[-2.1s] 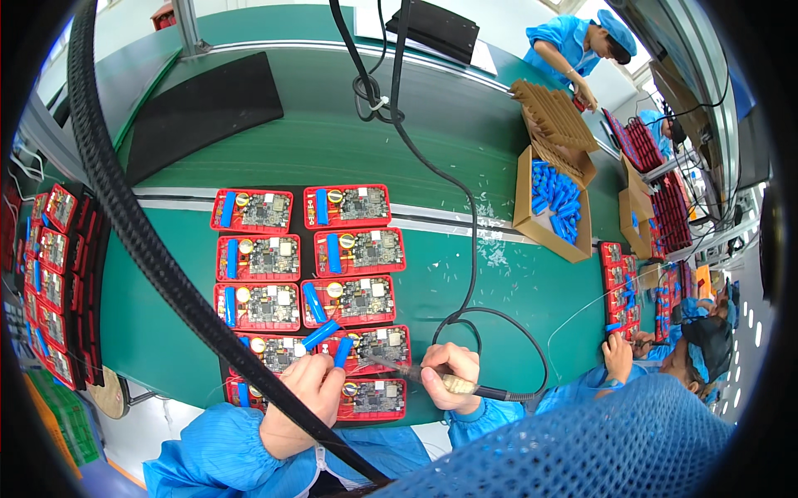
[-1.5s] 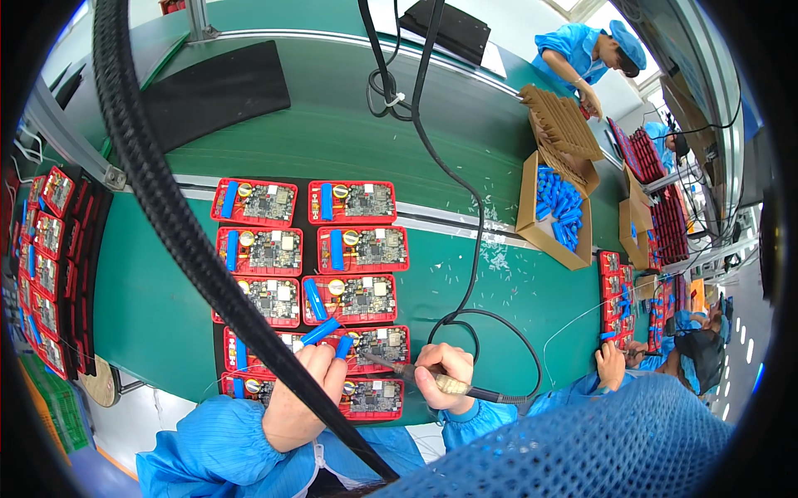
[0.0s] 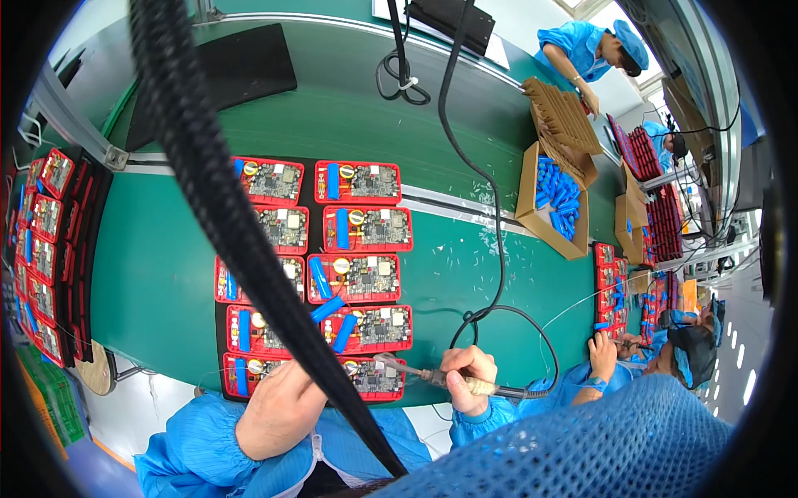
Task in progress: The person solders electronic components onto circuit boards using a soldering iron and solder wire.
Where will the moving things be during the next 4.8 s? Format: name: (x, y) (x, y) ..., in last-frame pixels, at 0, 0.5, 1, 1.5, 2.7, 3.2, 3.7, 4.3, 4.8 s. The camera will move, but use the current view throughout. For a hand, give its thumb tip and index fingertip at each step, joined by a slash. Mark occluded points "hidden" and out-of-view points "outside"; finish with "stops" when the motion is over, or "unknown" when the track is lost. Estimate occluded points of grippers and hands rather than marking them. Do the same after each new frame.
soldering iron: (471, 386) (454, 412) (439, 406) (439, 401) hidden hidden (416, 312) (283, 190) (302, 192)
thin solder wire: (224, 371) (226, 377) (228, 376) (226, 375) (182, 338) (117, 291) (185, 216) stops
left hand: (335, 395)/(330, 385) (338, 404)/(333, 403) (338, 402)/(335, 398) (332, 405)/(335, 396) (164, 312)/(159, 302) (177, 258)/(174, 254) (257, 197)/(252, 193) (254, 201)/(252, 195) (251, 202)/(250, 199)
right hand: (444, 372)/(450, 373) (415, 397)/(429, 398) (409, 394)/(422, 395) (418, 396)/(428, 394) unknown

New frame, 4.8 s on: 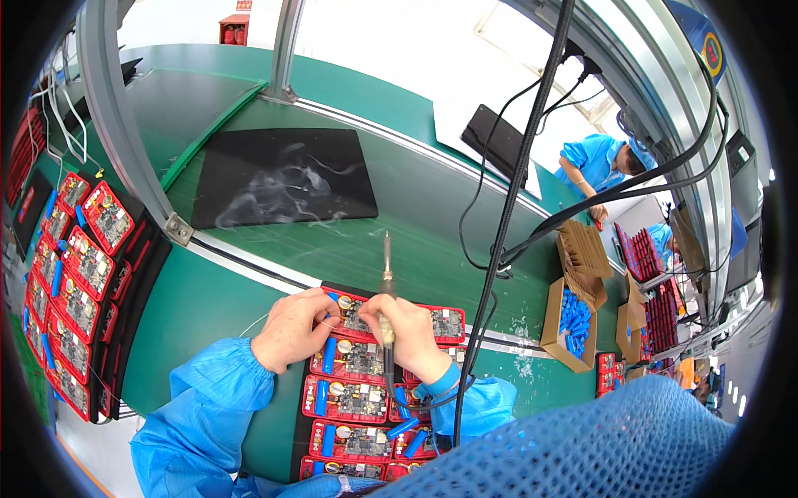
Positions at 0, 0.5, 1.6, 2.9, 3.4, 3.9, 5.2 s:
soldering iron: (387, 326) (365, 327) (382, 324) (420, 348) (429, 350) (403, 342) (403, 339)
right hand: (371, 321)/(372, 312) (347, 323)/(352, 313) (362, 320)/(367, 308) (393, 330)/(404, 328) (396, 327)/(407, 326) (372, 323)/(384, 321) (376, 319)/(386, 322)

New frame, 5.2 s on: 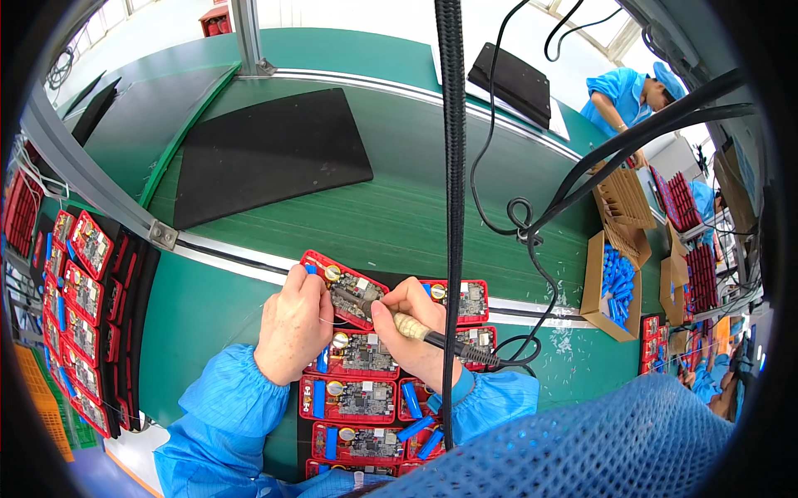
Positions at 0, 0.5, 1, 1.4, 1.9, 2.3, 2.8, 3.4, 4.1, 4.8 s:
soldering iron: (409, 326) (412, 326) (414, 326) (416, 327) (455, 354) (372, 360) (375, 359) (373, 363) (376, 363) (385, 356)
thin solder wire: (252, 311) (252, 311) (252, 312) (254, 311) (236, 334) (245, 367) (239, 369) (240, 370) (247, 373) (246, 375)
right hand: (374, 305)/(387, 306) (373, 304)/(389, 306) (377, 303)/(390, 305) (377, 304)/(392, 305) (410, 352)/(424, 317) (368, 365)/(349, 347) (364, 364)/(358, 353) (368, 366)/(358, 355) (366, 365)/(357, 354) (363, 353)/(363, 343)

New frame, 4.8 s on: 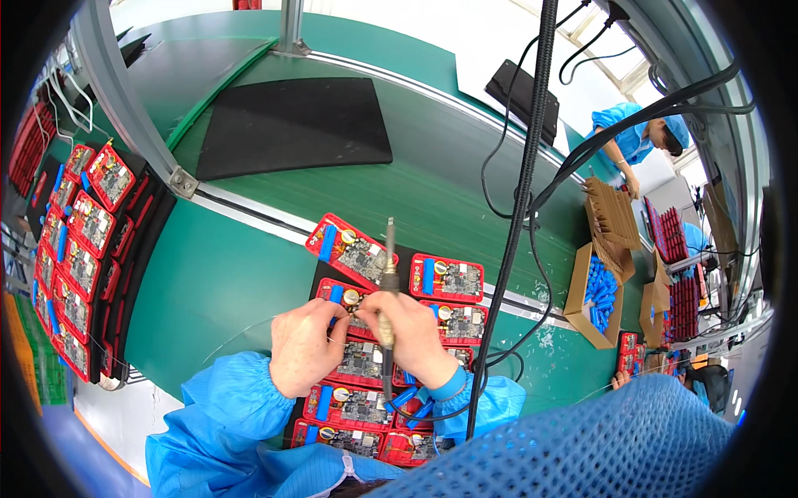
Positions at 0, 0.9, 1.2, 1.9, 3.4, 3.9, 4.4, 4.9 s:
soldering iron: (387, 321) (430, 355) (430, 356) (429, 360) (444, 357) (460, 380) (368, 375) (482, 315)
thin solder wire: (247, 327) (249, 335) (248, 335) (248, 334) hidden (234, 339) (229, 370) (232, 373)
right hand: (365, 318)/(369, 306) (397, 335)/(407, 334) (395, 336)/(406, 334) (393, 337)/(405, 335) (408, 335)/(417, 333) (415, 373)/(426, 344) (357, 373)/(349, 358) (475, 318)/(470, 303)

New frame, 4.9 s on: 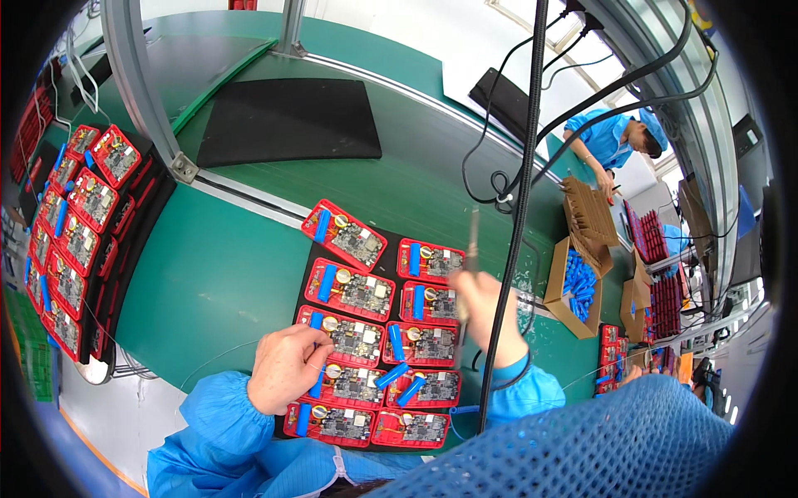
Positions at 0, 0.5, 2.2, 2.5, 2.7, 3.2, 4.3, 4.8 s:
soldering iron: (465, 296) (447, 368) (409, 383) (415, 384) (432, 388) (369, 392) (485, 405) (418, 427)
thin solder wire: (224, 352) (222, 354) (227, 356) (229, 356) (229, 355) (222, 379) (226, 388) (228, 389)
left hand: (327, 349)/(323, 345) (327, 352)/(324, 348) (324, 347)/(320, 349) (324, 347)/(320, 349) (325, 346)/(320, 348) (326, 394)/(322, 388) stops
right hand: (459, 300)/(454, 285) (409, 378)/(413, 326) (371, 373)/(386, 361) (376, 373)/(392, 361) (392, 374)/(408, 361) (365, 398)/(346, 383) (464, 411)/(469, 367) (384, 420)/(399, 408)

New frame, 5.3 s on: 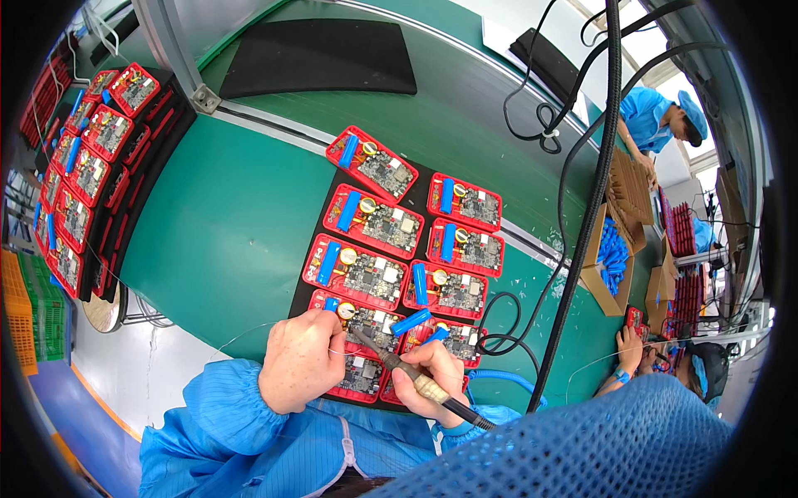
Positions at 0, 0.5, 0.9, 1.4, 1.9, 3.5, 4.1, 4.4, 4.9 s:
soldering iron: (428, 387) (444, 390) (404, 396) (359, 392) (431, 419) hidden (412, 426) (415, 426) (426, 423)
thin solder wire: (237, 337) (238, 336) (244, 363) (248, 368) (331, 398) (325, 399) (326, 398) (327, 398) (333, 398)
left hand: (339, 336)/(332, 335) (339, 335)/(333, 334) (317, 388)/(313, 377) (323, 383)/(320, 380) stops
right hand: (389, 373)/(408, 360) (406, 372)/(425, 360) (380, 391)/(369, 377) (351, 390)/(328, 373) (386, 422)/(389, 386) unknown

